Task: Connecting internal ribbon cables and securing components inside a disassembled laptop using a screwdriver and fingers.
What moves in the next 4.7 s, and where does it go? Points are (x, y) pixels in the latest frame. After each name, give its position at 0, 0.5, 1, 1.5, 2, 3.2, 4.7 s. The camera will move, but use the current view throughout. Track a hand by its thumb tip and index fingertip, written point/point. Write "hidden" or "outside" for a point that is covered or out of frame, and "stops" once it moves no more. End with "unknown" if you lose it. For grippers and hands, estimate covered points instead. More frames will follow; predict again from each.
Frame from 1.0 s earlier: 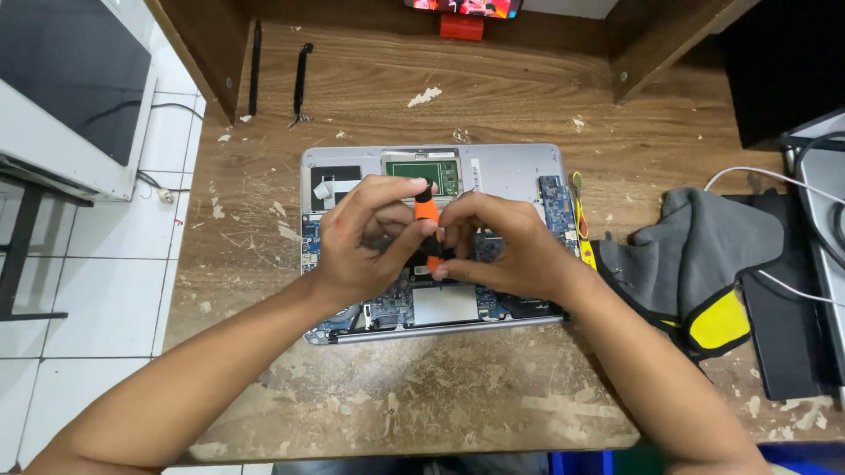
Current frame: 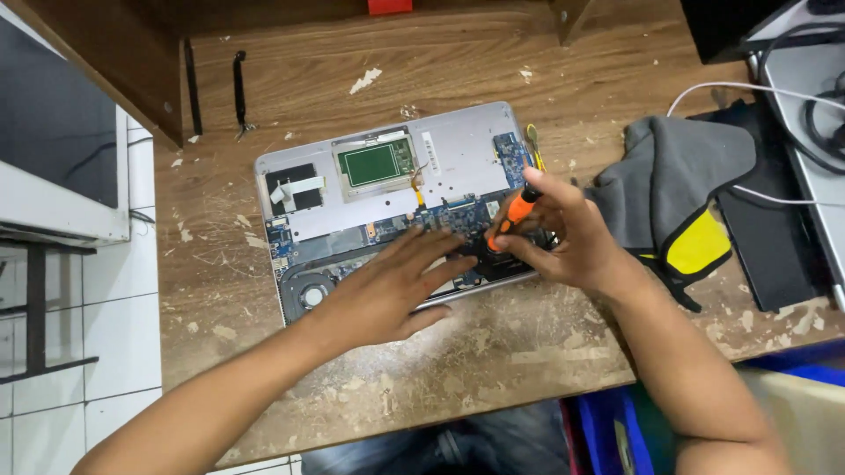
orange and black screwdriver: (515, 215) (516, 213) (525, 216) (533, 216) (535, 227) (536, 209) (513, 217)
left hand: (449, 311)/(470, 262) (438, 303)/(450, 275) (417, 299)/(446, 261) (420, 300)/(450, 267) (430, 296)/(453, 263) (445, 293)/(450, 250) (463, 307)/(464, 248)
right hand: (504, 242)/(527, 162) (502, 234)/(522, 170) (511, 236)/(533, 178) (513, 229)/(537, 177) (503, 238)/(536, 197) (512, 227)/(551, 178) (494, 234)/(540, 192)

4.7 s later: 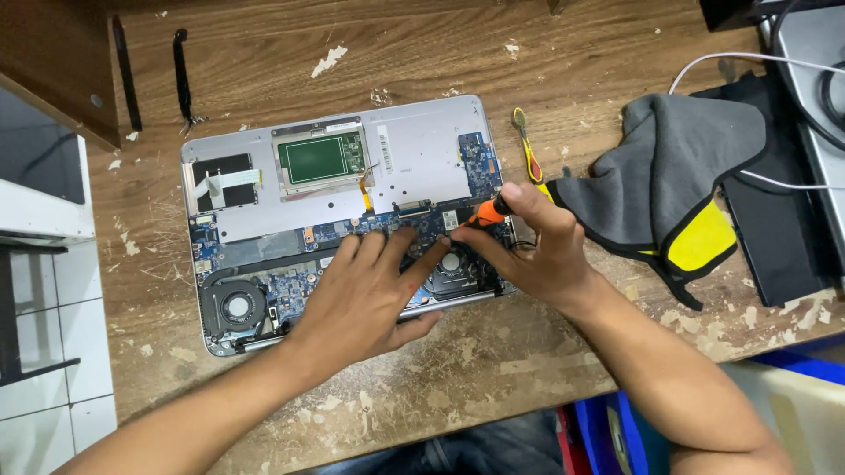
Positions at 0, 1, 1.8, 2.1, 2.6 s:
right hand: (470, 232)/(515, 185) (463, 238)/(474, 191) (473, 235)/(486, 181) (466, 239)/(480, 188) (470, 240)/(479, 186)

